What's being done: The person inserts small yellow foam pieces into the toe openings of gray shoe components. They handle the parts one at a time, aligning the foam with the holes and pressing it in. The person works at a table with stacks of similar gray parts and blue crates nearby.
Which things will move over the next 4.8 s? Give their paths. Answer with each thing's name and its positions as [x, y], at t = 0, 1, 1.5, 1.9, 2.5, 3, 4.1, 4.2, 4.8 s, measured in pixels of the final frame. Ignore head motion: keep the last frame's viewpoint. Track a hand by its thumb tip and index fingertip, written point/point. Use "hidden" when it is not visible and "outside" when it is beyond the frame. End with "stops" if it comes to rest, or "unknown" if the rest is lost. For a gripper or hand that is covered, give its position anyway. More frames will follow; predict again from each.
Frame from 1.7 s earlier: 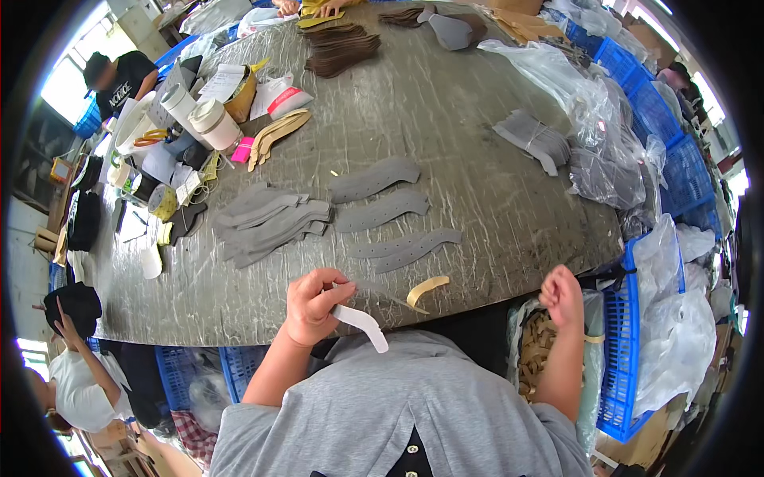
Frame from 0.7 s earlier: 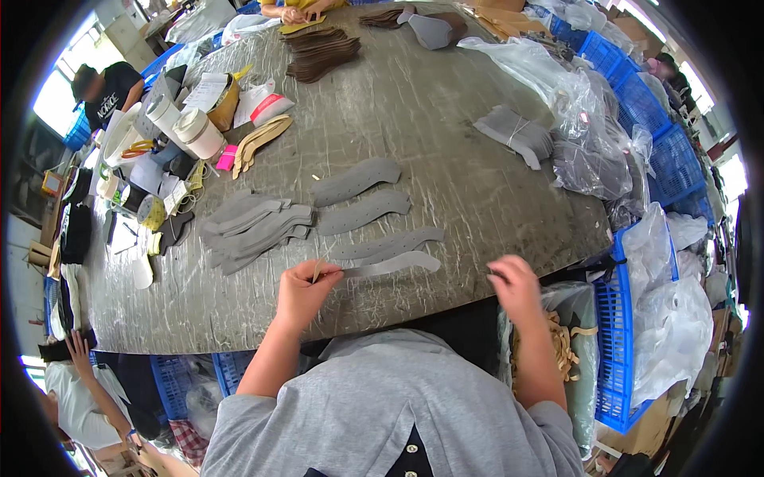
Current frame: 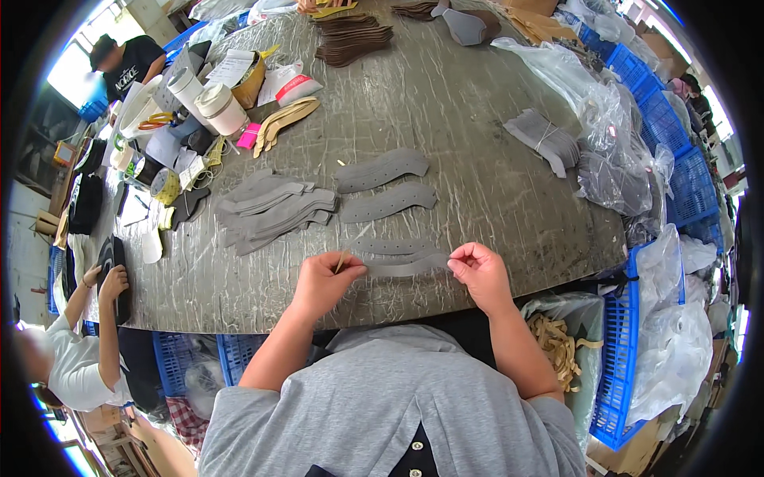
thin gray adhesive strip: [408, 267] [409, 261] [408, 261] [410, 261] [414, 258] [393, 263] [407, 250] [405, 243] hidden
thin gray adhesive strip: [340, 264] [379, 239] [383, 239] [391, 241] [387, 235] [345, 222] hidden hidden hidden
gray perforated shoe piece: [408, 258] [408, 258] [408, 258] [408, 258] [408, 258] [386, 264] [386, 254] [388, 246] hidden
left hand: [361, 269]/[358, 266] [365, 266]/[359, 264] [367, 263]/[359, 263] [370, 262]/[361, 259] [372, 260]/[362, 258] [340, 254]/[336, 255] [382, 273]/[388, 239] [373, 249]/[360, 216] [379, 260]/[389, 218]
right hand: [448, 264]/[451, 257] [448, 255]/[453, 246] [450, 255]/[453, 247] [450, 255]/[454, 249] [457, 252]/[458, 240] [421, 289]/[409, 267] [418, 248]/[417, 232] [432, 245]/[433, 231] [397, 267]/[401, 261]

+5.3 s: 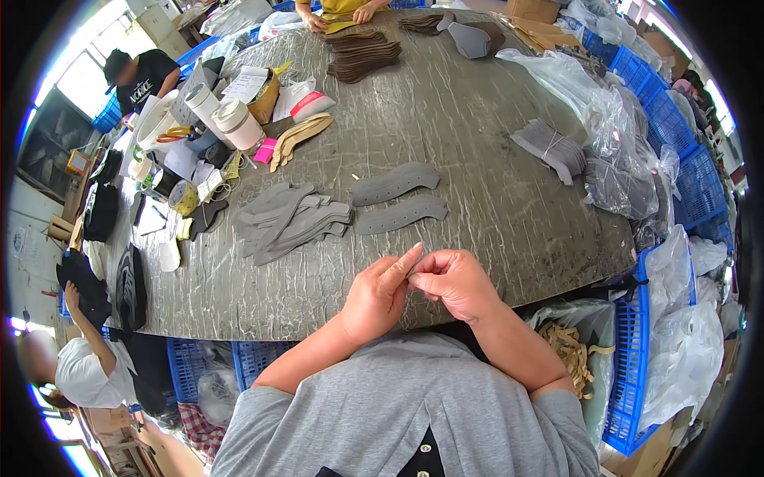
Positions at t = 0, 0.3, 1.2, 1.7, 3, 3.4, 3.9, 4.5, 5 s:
bundle of yellow-backed gray strips: [297, 135] [297, 135] [297, 135] [297, 135] [297, 135] [297, 135] [297, 135] [318, 142] [400, 162]
thin gray adhesive strip: [414, 270] [414, 271] [410, 272] [410, 276] [396, 276] [387, 273] hidden hidden hidden
gray perforated shoe piece: [400, 259] [400, 259] [400, 259] [400, 259] [393, 271] [378, 272] hidden hidden hidden
yellow backing paper strip: hidden hidden [479, 279] [467, 273] [476, 294] [473, 285] hidden hidden hidden
left hand: [400, 282]/[418, 242] [405, 289]/[427, 247] [367, 269]/[364, 266] [368, 276]/[365, 273] [368, 272]/[363, 271] [356, 265]/[353, 264] [283, 191]/[274, 184] [317, 148]/[321, 132] [411, 175]/[421, 160]
right hand: [412, 277]/[410, 278] [421, 275]/[418, 275] [453, 270]/[460, 267] [448, 277]/[456, 271] [424, 296]/[397, 279] [421, 286]/[403, 269] [580, 328]/[586, 329] [580, 348]/[584, 346] [455, 204]/[452, 182]

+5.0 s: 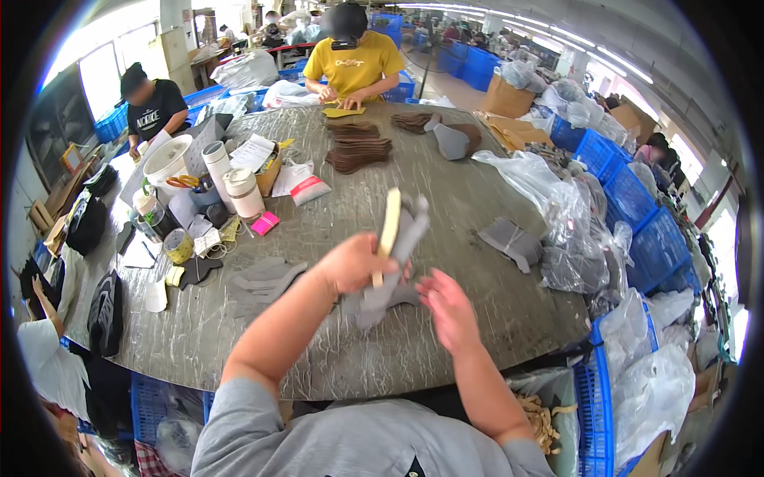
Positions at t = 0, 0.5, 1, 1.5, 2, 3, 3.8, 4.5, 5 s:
bundle of yellow-backed gray strips: [392, 256] [417, 350] [385, 348] [354, 341] [392, 338] [402, 339] [402, 340] [391, 349] [400, 345]
left hand: [398, 267]/[405, 255] [404, 345]/[398, 342] [361, 329]/[360, 329] [350, 327]/[347, 325] [362, 305]/[359, 302] [388, 351]/[394, 336] [387, 336]/[384, 335] [375, 344]/[379, 339] [388, 360]/[391, 335]
right hand: [430, 292]/[428, 274] [417, 331]/[406, 322] [393, 322]/[384, 318] [354, 330]/[348, 317] [395, 321]/[384, 313] [408, 354]/[415, 336] [409, 358]/[410, 311] [404, 357]/[405, 342] [405, 360]/[410, 338]

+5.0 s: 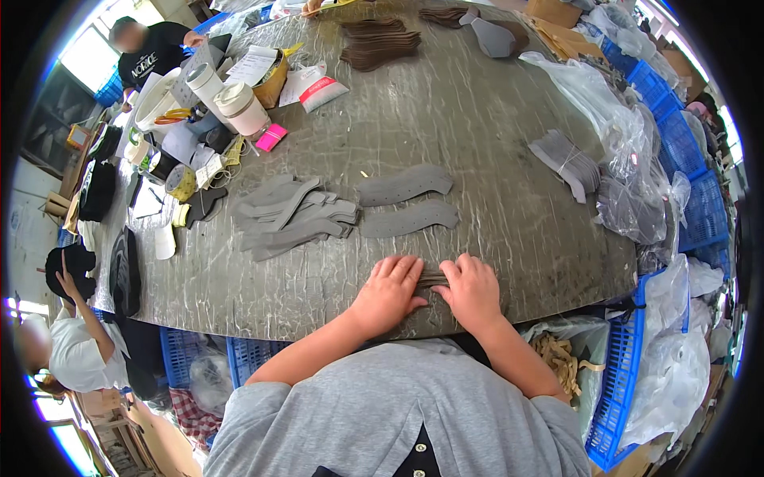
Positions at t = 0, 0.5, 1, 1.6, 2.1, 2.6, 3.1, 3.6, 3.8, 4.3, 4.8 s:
bundle of yellow-backed gray strips: [430, 280] [435, 280] [441, 288] [433, 263] [351, 283] [309, 283] [314, 297] [354, 307] [362, 305] [390, 296] [381, 281]
stack of gray perforated shoe pieces: [406, 184] [406, 184] [406, 184] [406, 184] [406, 184] [415, 221] stops
stack of gray perforated shoe pieces: [409, 218] [409, 218] [409, 218] [409, 218] [409, 218] [414, 256] [423, 255] [423, 255] [428, 254] [418, 271] [418, 271]
left hand: [416, 292]/[420, 263] [422, 290]/[426, 271] [418, 297]/[436, 273] [399, 262]/[382, 232] [335, 227]/[335, 214] [334, 261]/[336, 256] [331, 266]/[333, 254] [399, 272]/[400, 265] [413, 286]/[417, 264] [372, 266]/[423, 237] [371, 309]/[390, 222]
right hand: [436, 293]/[443, 267] [440, 294]/[445, 270] [439, 300]/[447, 272] [446, 278]/[455, 265] [372, 278]/[380, 252] [395, 254]/[403, 208] [388, 310]/[390, 303] [561, 363]/[564, 362] [553, 356]/[555, 358] [455, 281]/[455, 279] [393, 280]/[390, 283]

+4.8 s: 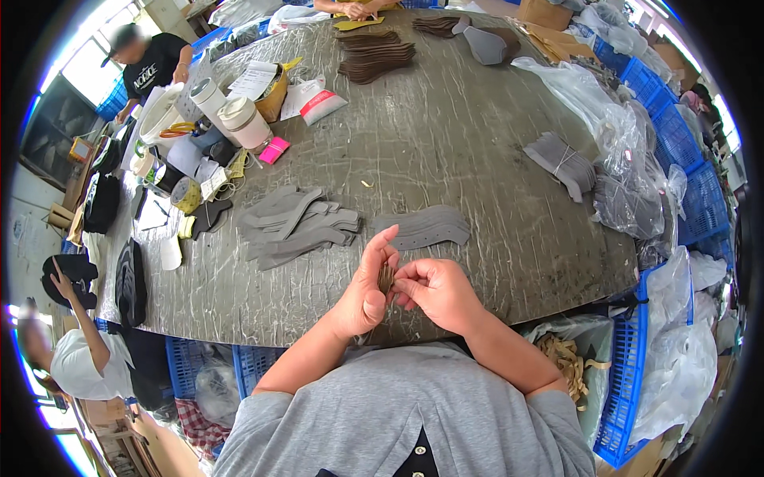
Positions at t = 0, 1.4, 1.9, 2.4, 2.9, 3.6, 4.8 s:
bundle of yellow-backed gray strips: [384, 284] [336, 284] [333, 297] stops
thin gray adhesive strip: hidden [402, 274] [422, 299] [421, 305] [423, 307] stops
yellow backing paper strip: hidden [447, 271] [485, 299] [491, 315] [498, 330] hidden hidden
left hand: [374, 309]/[391, 227] [368, 284]/[375, 279] [374, 310]/[376, 306] [372, 317]/[374, 311] stops
right hand: [395, 283]/[393, 287] [469, 256]/[469, 255] [507, 273]/[509, 275] [458, 309]/[461, 304] [495, 307]/[499, 307] [457, 317]/[460, 312] [477, 309]/[479, 307]

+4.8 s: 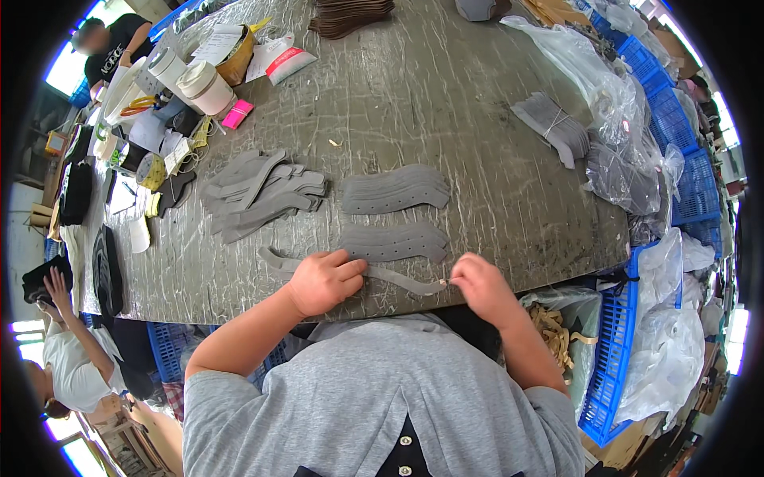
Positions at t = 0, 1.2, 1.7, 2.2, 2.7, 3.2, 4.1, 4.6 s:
bundle of yellow-backed gray strips: [302, 267] [303, 268] [302, 269] [303, 270] [301, 270] [320, 266] [304, 263] [333, 249]
thin gray adhesive strip: [403, 280] [403, 278] [407, 277] [406, 277] [402, 276] [387, 288] [398, 255] [395, 252]
left hand: [350, 288]/[350, 282] [351, 290]/[352, 282] [351, 290]/[353, 282] [353, 290]/[353, 283] [352, 289]/[351, 282] [343, 267]/[343, 264] [335, 263]/[332, 251] [351, 253]/[346, 250]
right hand: [458, 279]/[460, 277] [447, 282]/[456, 274] [461, 269]/[465, 269] [451, 285]/[454, 282] [447, 288]/[447, 287] [578, 313]/[579, 314] [504, 274]/[512, 270] [435, 250]/[442, 242]

